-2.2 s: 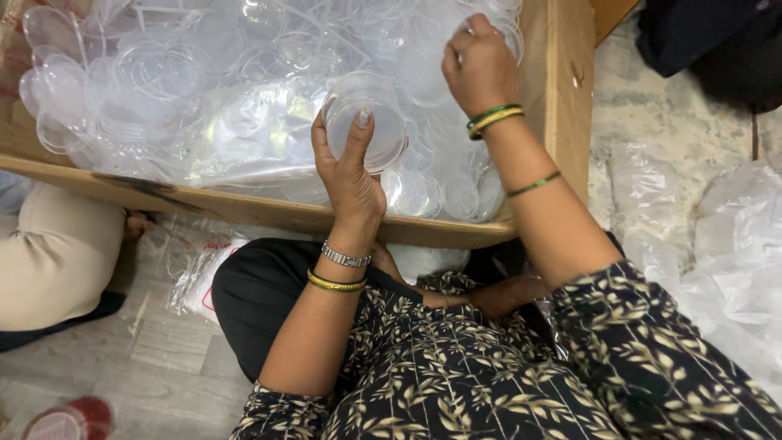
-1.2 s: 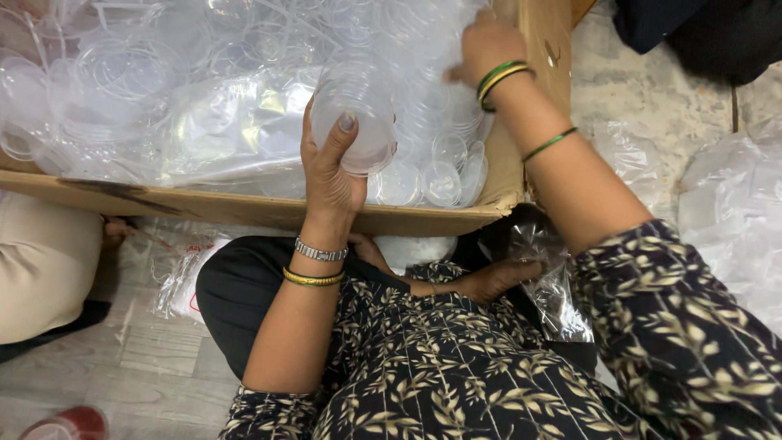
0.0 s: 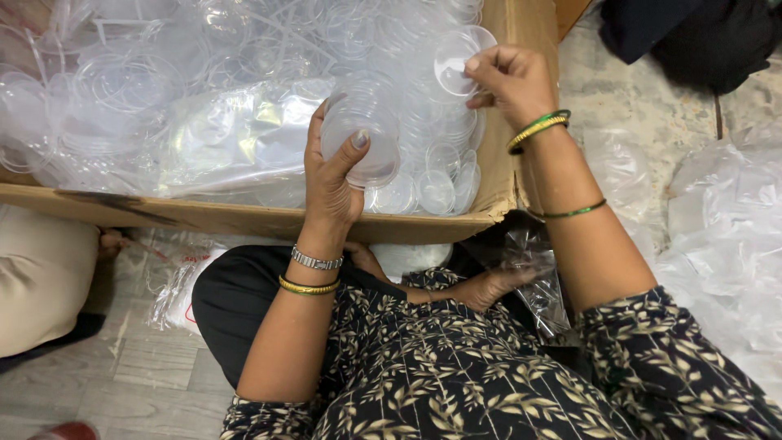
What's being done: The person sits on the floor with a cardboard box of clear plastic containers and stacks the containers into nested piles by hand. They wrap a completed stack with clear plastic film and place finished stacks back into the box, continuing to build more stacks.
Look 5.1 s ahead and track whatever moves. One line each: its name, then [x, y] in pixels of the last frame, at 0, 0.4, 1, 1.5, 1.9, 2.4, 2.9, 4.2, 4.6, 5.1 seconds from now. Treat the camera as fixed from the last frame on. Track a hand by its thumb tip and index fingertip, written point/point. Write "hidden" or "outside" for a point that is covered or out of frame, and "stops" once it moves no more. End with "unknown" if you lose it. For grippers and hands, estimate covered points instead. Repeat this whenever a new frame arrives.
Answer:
stack of clear plastic lids: [362, 134] [379, 143] [384, 143] [640, 288] [703, 349] [673, 369] [658, 336] [656, 403] [647, 375] [608, 383]
clear plastic bag: [535, 281] [535, 281] [535, 281] [535, 281] [547, 260] [596, 289] [569, 283] [550, 315] [510, 296] [468, 283]
clear round plastic lid: [463, 61] [422, 91] hidden hidden hidden hidden hidden hidden hidden hidden
left hand: [364, 138]/[343, 95] [391, 163]/[368, 99] [396, 153]/[372, 89] [622, 287]/[602, 218] [540, 308]/[546, 285] [574, 238]/[586, 252] [551, 266]/[553, 250] [562, 365]/[573, 333] [544, 341]/[545, 325] [518, 311]/[527, 310]
right hand: [471, 64]/[470, 70] [448, 84]/[447, 86] [403, 152]/[405, 66] [592, 327]/[695, 248] [729, 384]/[713, 316] [696, 422]/[684, 312] [668, 379]/[672, 276] outside/[642, 362] [634, 416]/[654, 331] [637, 437]/[593, 323]

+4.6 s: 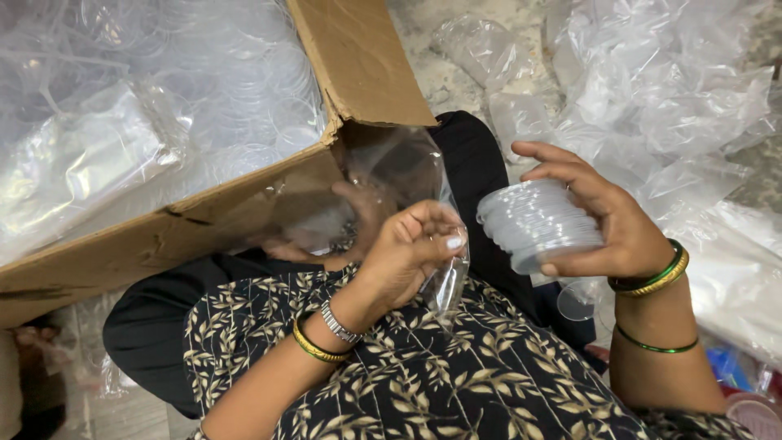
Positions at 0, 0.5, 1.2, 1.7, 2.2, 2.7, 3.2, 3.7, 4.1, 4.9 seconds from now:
stack of clear plastic lids: [540, 227] [510, 250] [518, 216] [570, 245] [546, 264] [526, 213] [453, 211] [376, 210] [336, 233] [353, 226]
clear plastic bag: [391, 214] [365, 221] [415, 223] [441, 194] [471, 183] [447, 172] [433, 209] [422, 233] [385, 243] [415, 245]
left hand: [453, 241]/[451, 227] [434, 227]/[442, 222] [419, 227]/[406, 230] [413, 186]/[408, 180] [446, 173]/[462, 111] [473, 228]/[496, 124] [520, 266]/[552, 210] [556, 322]/[581, 221] [523, 296]/[525, 252] [405, 272]/[409, 266]
right hand: [547, 271]/[528, 183] [542, 286]/[479, 202] [539, 237]/[505, 168] [601, 276]/[542, 189] [557, 283]/[526, 221] [522, 250]/[540, 167] [482, 222]/[506, 144] [385, 243]/[394, 168] [343, 229]/[357, 167] [382, 217]/[375, 179]

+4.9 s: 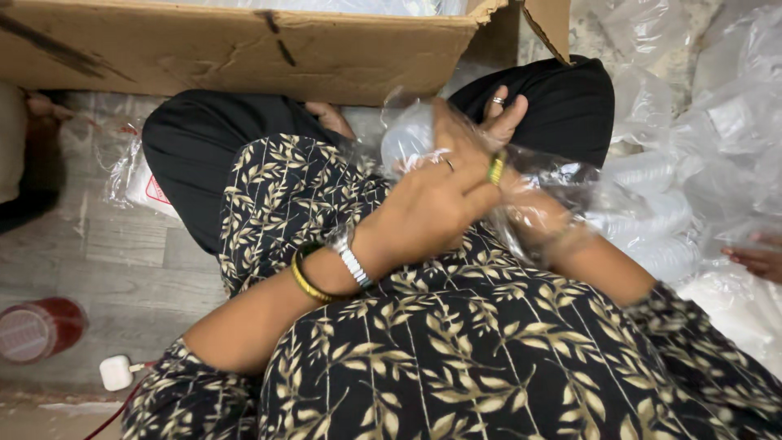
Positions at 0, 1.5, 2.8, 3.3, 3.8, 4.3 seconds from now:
stack of clear plastic lids: [409, 141] [388, 126] stops
clear plastic bag: [495, 183] [427, 124] [386, 11] stops
left hand: [473, 206]/[482, 202] [409, 193]/[420, 160] outside outside outside outside
right hand: [435, 145]/[446, 103] [519, 233]/[493, 236] outside outside outside outside

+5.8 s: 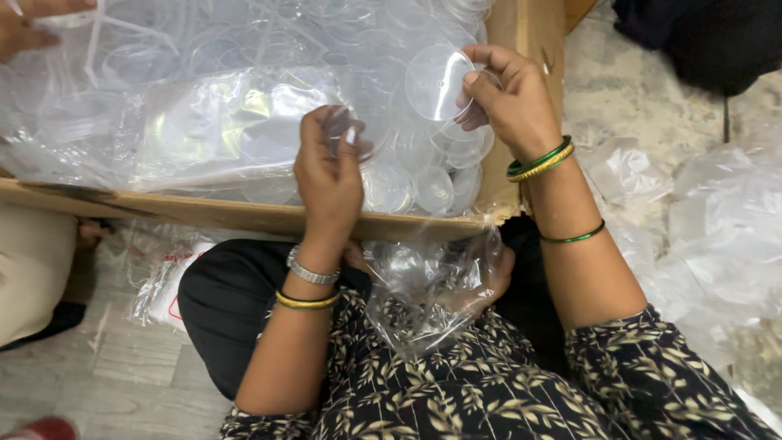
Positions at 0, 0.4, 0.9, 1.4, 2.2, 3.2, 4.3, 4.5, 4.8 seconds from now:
stack of clear plastic lids: [357, 130] [378, 131] [367, 120] [366, 129] [377, 121] [379, 119] [387, 128] [378, 123] [375, 123]
clear round plastic lid: [440, 83] [414, 111] hidden hidden hidden hidden hidden hidden hidden
left hand: [349, 131]/[340, 106] [378, 134]/[364, 99] [361, 121]/[348, 91] [359, 123]/[355, 103] [374, 116]/[367, 94] [378, 126]/[349, 84] [386, 128]/[365, 93] [377, 124]/[362, 89] [374, 123]/[356, 89]
right hand: [467, 78]/[459, 61] [438, 102]/[426, 73] [421, 163]/[424, 129] [453, 96]/[459, 82] [474, 61]/[480, 63] [427, 85]/[415, 94] [443, 86]/[449, 71] [428, 77]/[432, 82] [456, 134]/[451, 119]

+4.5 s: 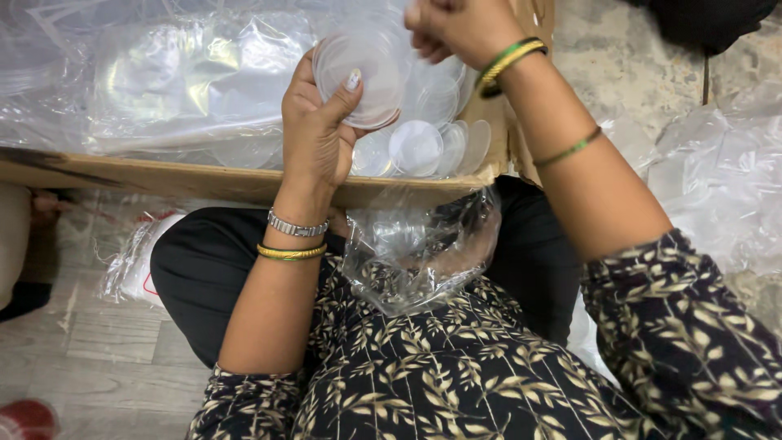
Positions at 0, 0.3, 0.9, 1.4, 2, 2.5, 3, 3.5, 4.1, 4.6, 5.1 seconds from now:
stack of clear plastic lids: [359, 78] [355, 77] [363, 91] [374, 94] [367, 79] [332, 71] [327, 78] [330, 79] [338, 80] [354, 86] [324, 75]
clear round plastic lid: hidden [439, 93] [455, 43] [430, 44] hidden hidden hidden hidden hidden hidden hidden
left hand: [358, 78]/[341, 40] [355, 77]/[334, 40] [353, 92]/[342, 49] [376, 100]/[350, 54] [370, 83]/[344, 28] [331, 76]/[299, 27] [315, 74]/[306, 36] [323, 68]/[299, 33] [336, 67]/[307, 27] [355, 88]/[319, 34] [326, 81]/[297, 41]
right hand: [411, 30]/[415, 36] [440, 96]/[435, 80] [473, 30]/[465, 10] [466, 26]/[463, 12] [422, 19]/[408, 29] [545, 14]/[552, 30] [617, 408]/[610, 388] [471, 145]/[486, 106] [430, 149]/[422, 128] [391, 15]/[374, 10] [383, 67]/[394, 27]

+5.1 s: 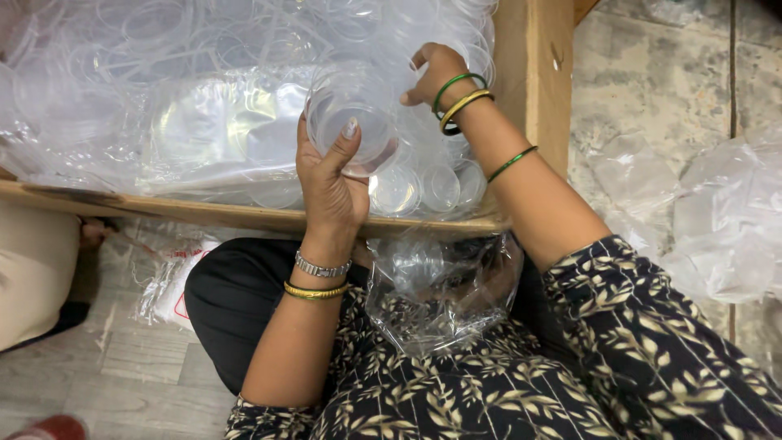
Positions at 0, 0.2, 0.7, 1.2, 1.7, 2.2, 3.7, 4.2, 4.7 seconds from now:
stack of clear plastic lids: [352, 120] [351, 120] [368, 128] [356, 125] [374, 128] [382, 127] [356, 121] [356, 122] [364, 129]
clear round plastic lid: hidden [413, 59] [373, 104] hidden hidden hidden hidden hidden hidden
left hand: [355, 127]/[328, 89] [354, 125]/[328, 88] [366, 143]/[342, 77] [357, 132]/[325, 83] [377, 138]/[347, 73] [388, 151]/[357, 79] [345, 131]/[352, 90] [348, 130]/[350, 89] [351, 139]/[351, 85]
right hand: [405, 103]/[417, 66] [430, 75]/[437, 52] [405, 77]/[380, 61] [428, 45]/[422, 24] [424, 42]/[415, 25] [442, 52]/[431, 11] [411, 67]/[421, 71] [439, 71]/[453, 62] [412, 50]/[402, 52]

